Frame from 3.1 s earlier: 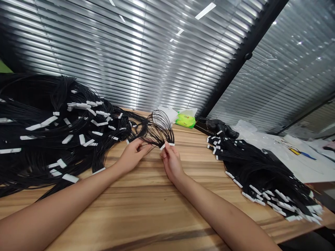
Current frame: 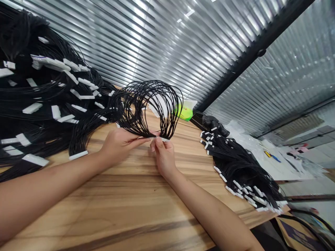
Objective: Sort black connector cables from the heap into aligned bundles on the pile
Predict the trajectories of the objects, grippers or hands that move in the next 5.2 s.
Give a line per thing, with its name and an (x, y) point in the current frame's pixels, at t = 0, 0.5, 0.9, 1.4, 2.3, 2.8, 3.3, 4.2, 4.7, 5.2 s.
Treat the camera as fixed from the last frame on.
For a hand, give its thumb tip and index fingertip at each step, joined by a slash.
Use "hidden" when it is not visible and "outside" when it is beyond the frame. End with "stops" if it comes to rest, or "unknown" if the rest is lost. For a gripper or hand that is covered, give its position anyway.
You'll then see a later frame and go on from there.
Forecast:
black cable bundle with white connectors: (153, 112) (154, 112) (153, 111) (152, 113) (151, 112) (151, 112) (150, 113) (152, 120) stops
left hand: (148, 139)/(151, 135) (148, 138)/(148, 142) (148, 139)/(146, 144) (147, 139)/(147, 143) (148, 138)/(146, 144) (148, 139)/(144, 146) (148, 140)/(145, 145) (144, 130)/(145, 130) (146, 134)/(147, 134) (148, 137)/(139, 141)
right hand: (157, 137)/(154, 143) (156, 137)/(154, 144) (156, 137)/(153, 142) (156, 137)/(152, 143) (156, 136)/(151, 141) (157, 136)/(152, 140) (157, 135)/(154, 141) (156, 131)/(154, 132) stops

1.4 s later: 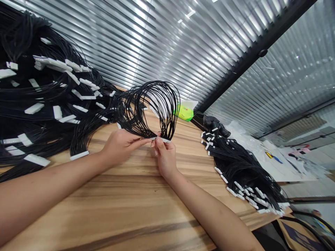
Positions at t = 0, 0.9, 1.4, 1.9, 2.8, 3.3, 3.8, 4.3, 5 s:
black cable bundle with white connectors: (153, 113) (152, 112) (152, 113) (151, 113) (153, 121) (153, 121) (154, 122) (153, 121) (151, 121)
left hand: (148, 139)/(148, 143) (149, 139)/(146, 145) (149, 140)/(145, 146) (149, 140)/(146, 146) (145, 130)/(146, 131) (147, 135)/(147, 134) (149, 138)/(140, 141) (152, 153)/(148, 157) (146, 137)/(150, 135)
right hand: (156, 138)/(153, 143) (157, 137)/(152, 141) (158, 136)/(153, 140) (158, 136)/(155, 142) (156, 132)/(155, 132) (156, 133)/(153, 132) (157, 133)/(156, 133) (159, 132)/(157, 134) (157, 133)/(155, 133)

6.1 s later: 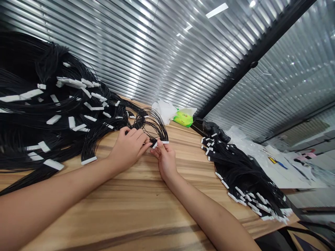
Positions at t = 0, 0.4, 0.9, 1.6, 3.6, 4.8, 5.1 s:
left hand: (150, 142)/(146, 142) (155, 174)/(147, 174) (155, 159)/(152, 162) (149, 142)/(151, 140) (158, 179)/(152, 177) (149, 143)/(151, 140) (148, 142)/(151, 141)

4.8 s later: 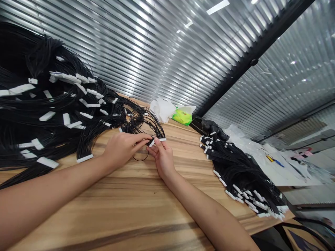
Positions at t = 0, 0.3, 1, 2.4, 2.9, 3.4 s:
left hand: (147, 141)/(149, 138) (146, 140)/(149, 139) (157, 172)/(151, 171) (147, 141)/(144, 141) (156, 180)/(157, 177) (147, 138)/(148, 137)

